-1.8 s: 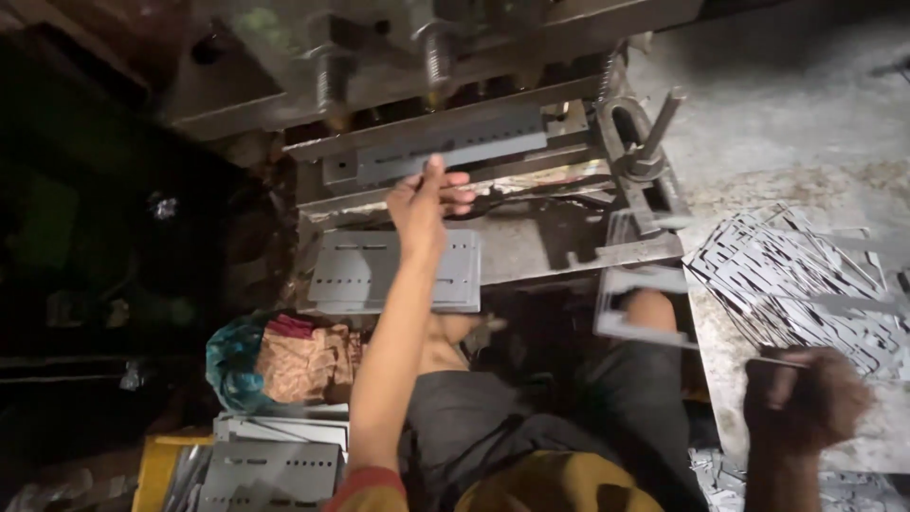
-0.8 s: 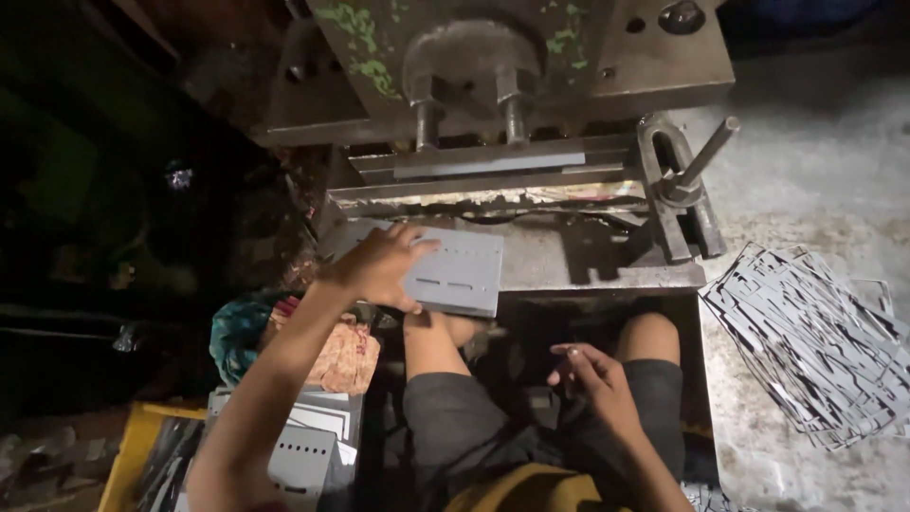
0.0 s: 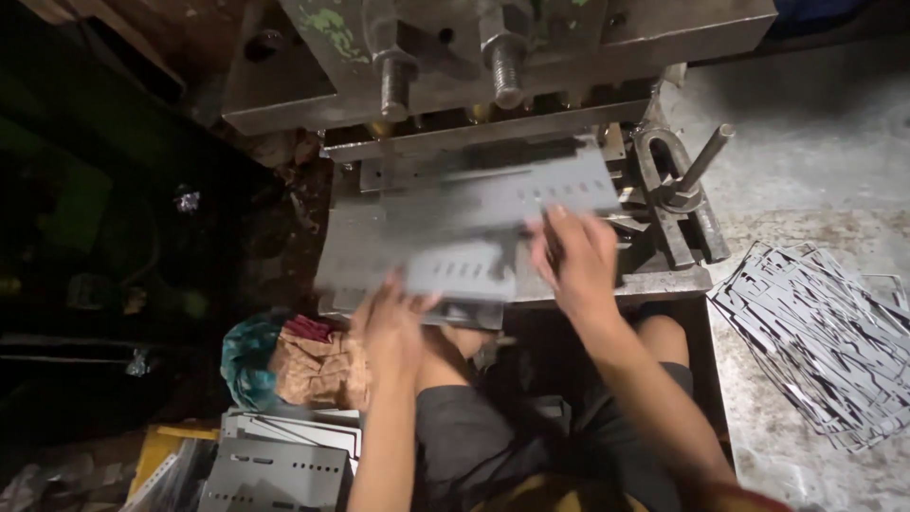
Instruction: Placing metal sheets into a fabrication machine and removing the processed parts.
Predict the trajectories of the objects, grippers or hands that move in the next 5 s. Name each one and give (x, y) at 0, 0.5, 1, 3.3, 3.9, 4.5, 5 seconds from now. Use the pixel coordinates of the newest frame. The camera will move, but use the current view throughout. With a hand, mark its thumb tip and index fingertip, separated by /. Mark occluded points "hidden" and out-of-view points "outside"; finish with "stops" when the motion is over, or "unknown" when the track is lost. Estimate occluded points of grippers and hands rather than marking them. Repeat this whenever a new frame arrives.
gray perforated metal sheet: (498, 188) (558, 357) (546, 361) hidden hidden hidden hidden
gray perforated metal sheet: (419, 253) (484, 164) (484, 164) (460, 242) (488, 164) (481, 162) (481, 162)
left hand: (391, 289)/(383, 274) (503, 215)/(536, 231) (491, 355)/(518, 326) (431, 288)/(452, 284) (452, 197)/(477, 193) (446, 318)/(455, 236) (442, 311)/(452, 236)
right hand: (558, 211)/(535, 234) (643, 371)/(614, 372) (560, 264)/(545, 267) outside/(909, 438) (689, 361)/(684, 348) (657, 349)/(648, 342) (626, 359)/(617, 351)

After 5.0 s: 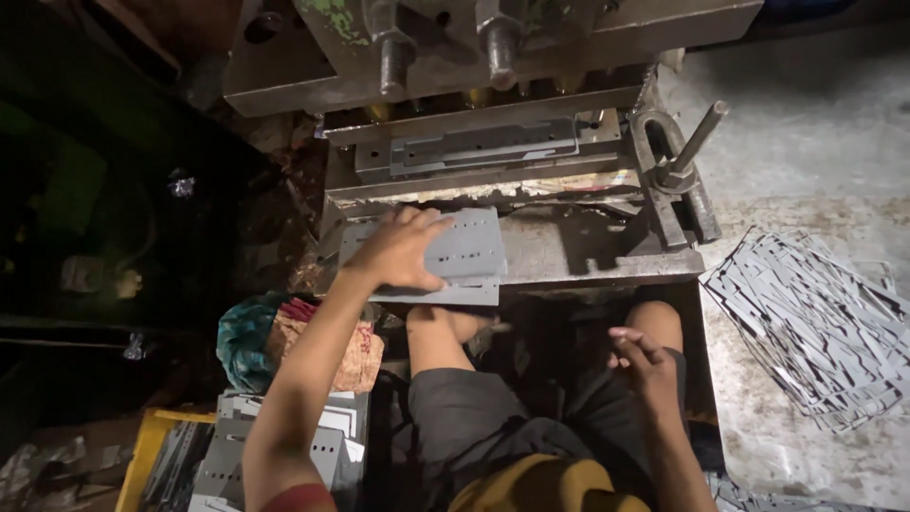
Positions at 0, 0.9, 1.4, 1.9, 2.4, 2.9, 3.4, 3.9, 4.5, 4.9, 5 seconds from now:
gray perforated metal sheet: (483, 146) (491, 153) (756, 355) hidden hidden hidden hidden hidden hidden hidden hidden
gray perforated metal sheet: (424, 246) (400, 261) (475, 154) (481, 155) (471, 156) (596, 360) (592, 344) (584, 371) (494, 309) (423, 245) (456, 152)
gray perforated metal sheet: hidden hidden (418, 266) (423, 245) (416, 248) (426, 247) (464, 165) (480, 145) (480, 145) (508, 187) (543, 244)
left hand: (439, 294)/(450, 218) (388, 319)/(382, 301) (451, 178)/(474, 191) (417, 298)/(424, 219) (421, 295)/(423, 245) (402, 250)/(369, 264) (448, 196)/(459, 194) (550, 255)/(576, 263) (463, 333)/(464, 285) (401, 264)/(383, 234) (406, 207)/(431, 182)
right hand: (624, 342)/(615, 334) (538, 160)/(515, 159) (809, 409)/(808, 430) (644, 346)/(633, 335) (539, 152)/(520, 173) (676, 392)/(659, 417) (675, 384)/(658, 401) (681, 372)/(662, 378) (567, 237)/(556, 230) (570, 195)/(557, 214) (616, 284)/(600, 306)

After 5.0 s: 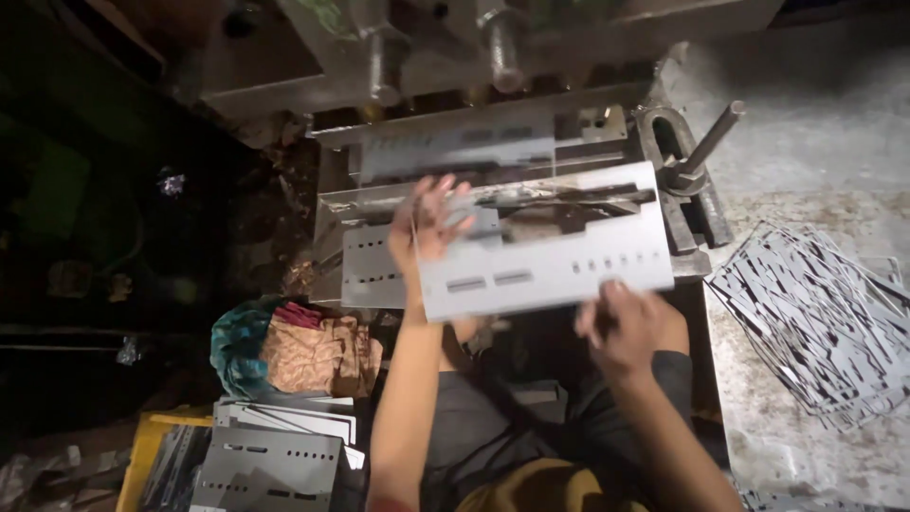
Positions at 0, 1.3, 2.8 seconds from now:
gray perforated metal sheet: (455, 152) (539, 306) hidden
gray perforated metal sheet: (543, 245) (486, 145) (520, 227)
left hand: (406, 209)/(431, 183) (457, 152)/(477, 154) (371, 287)/(372, 282)
right hand: (616, 285)/(600, 306) (630, 335)/(645, 324) (582, 269)/(569, 282)

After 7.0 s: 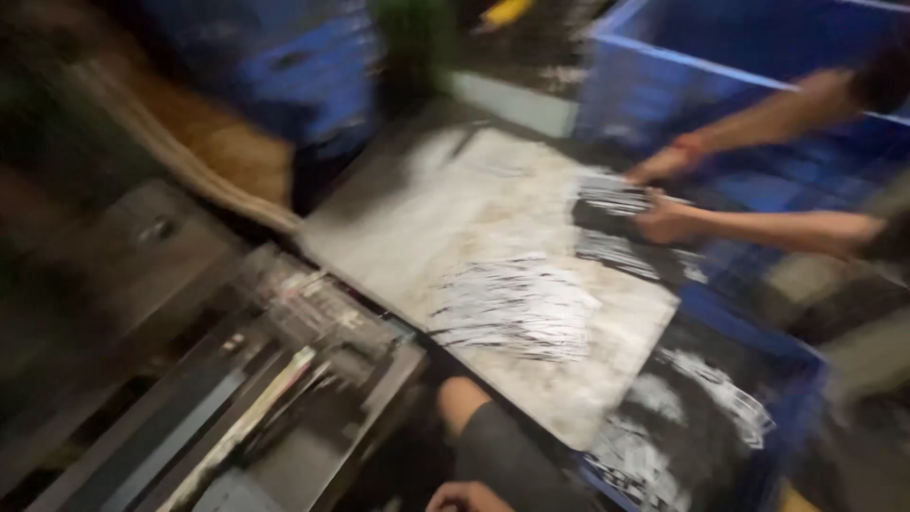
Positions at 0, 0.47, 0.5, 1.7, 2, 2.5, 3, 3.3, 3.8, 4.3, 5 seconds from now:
gray perforated metal sheet: (168, 434) (168, 434) (168, 434) (411, 485) (409, 507) outside (170, 423) (167, 433) (167, 433) (201, 459) hidden
gray perforated metal sheet: hidden outside outside (158, 431) (158, 431) (165, 442) (401, 490) (406, 504) outside outside (128, 466)
left hand: (255, 459)/(242, 432) outside outside (362, 495)/(379, 447) outside/(380, 470) outside (173, 438)/(217, 416) (285, 449)/(327, 423) outside/(341, 508) outside outside/(217, 494)
right hand: outside (305, 340)/(296, 344) (281, 329)/(267, 334) (440, 377)/(431, 391) (404, 396)/(405, 415) (224, 377)/(224, 407) (460, 424)/(473, 454) (459, 412)/(459, 437) (366, 405)/(375, 422) (294, 391)/(298, 418) (539, 301)/(528, 312)

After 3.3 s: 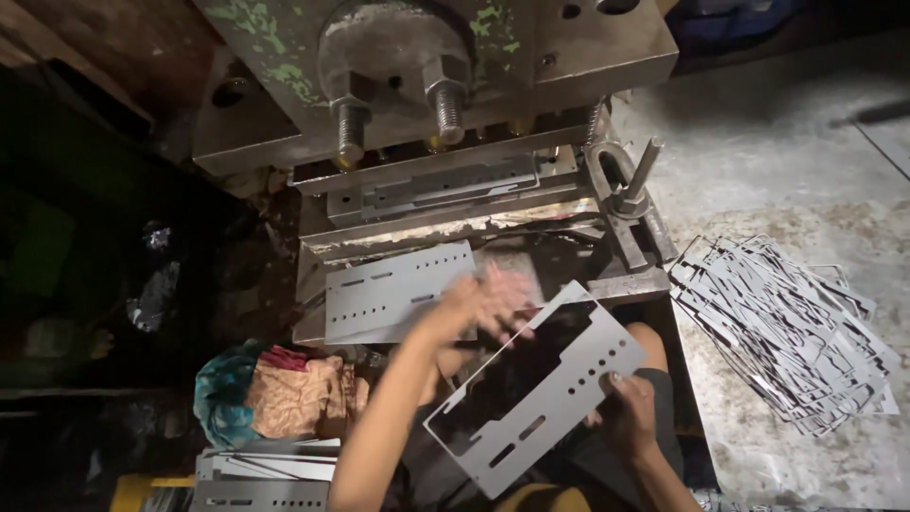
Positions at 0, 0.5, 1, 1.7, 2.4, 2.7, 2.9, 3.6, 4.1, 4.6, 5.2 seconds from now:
gray perforated metal sheet: (449, 185) (449, 185) (463, 223) hidden hidden hidden hidden hidden hidden hidden hidden
gray perforated metal sheet: (535, 390) (517, 391) (406, 283) (453, 189) (453, 189) (507, 250) (622, 354) hidden hidden hidden hidden
gray perforated metal sheet: (400, 290) (400, 290) (400, 290) (400, 290) (344, 300) (437, 198) (460, 179) (464, 180) (462, 187) (581, 385) (579, 393)
gray perforated metal sheet: hidden hidden hidden hidden hidden (407, 290) (407, 290) (411, 275) (342, 316) (463, 179) (460, 176)
left hand: (502, 270)/(530, 281) (463, 373)/(490, 342) (377, 318)/(369, 281) (439, 314)/(423, 248) (340, 345)/(353, 363) (425, 248)/(425, 232) (444, 195)/(466, 205) (396, 273)/(409, 249) (335, 362)/(325, 346) (444, 191)/(463, 206) (516, 378)/(545, 343)
right hand: (618, 377)/(596, 391) (553, 296)/(545, 312) (541, 239)/(522, 259) (779, 378)/(748, 372) (520, 215)/(505, 207) (567, 287)/(570, 284) (708, 390)/(715, 388) (620, 366)/(611, 352) (505, 185)/(491, 199) (653, 407)/(636, 421) (586, 317)/(570, 327)

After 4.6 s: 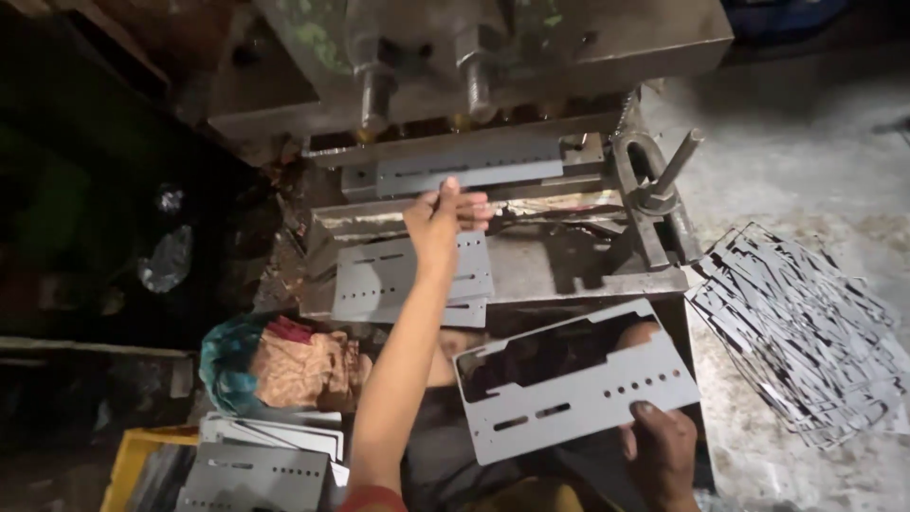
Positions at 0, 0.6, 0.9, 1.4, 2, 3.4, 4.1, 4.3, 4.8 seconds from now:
gray perforated metal sheet: (576, 381) (573, 390) (443, 327) (470, 161) (473, 159) hidden hidden hidden hidden
gray perforated metal sheet: (469, 168) (466, 165) (466, 165) (532, 352) (579, 391) (471, 167) (471, 167) (471, 167) (569, 310)
gray perforated metal sheet: (409, 276) (409, 276) (409, 276) (409, 276) (409, 276) (409, 276) (313, 270) (378, 348) (478, 170)
left hand: (449, 178)/(468, 195) (511, 373)/(543, 339) (406, 353)/(404, 313) (449, 176)/(467, 181) (523, 351)/(556, 329) (452, 184)/(469, 202) (328, 309)/(319, 295) (357, 384)/(363, 372) (448, 187)/(463, 200)
right hand: (646, 408)/(628, 420) (585, 315)/(568, 324) (528, 212)/(509, 201) (610, 344)/(595, 373) (618, 321)/(601, 329) (888, 392)/(856, 405) (587, 335)/(572, 323) (542, 281)/(529, 275) (642, 345)/(643, 344)

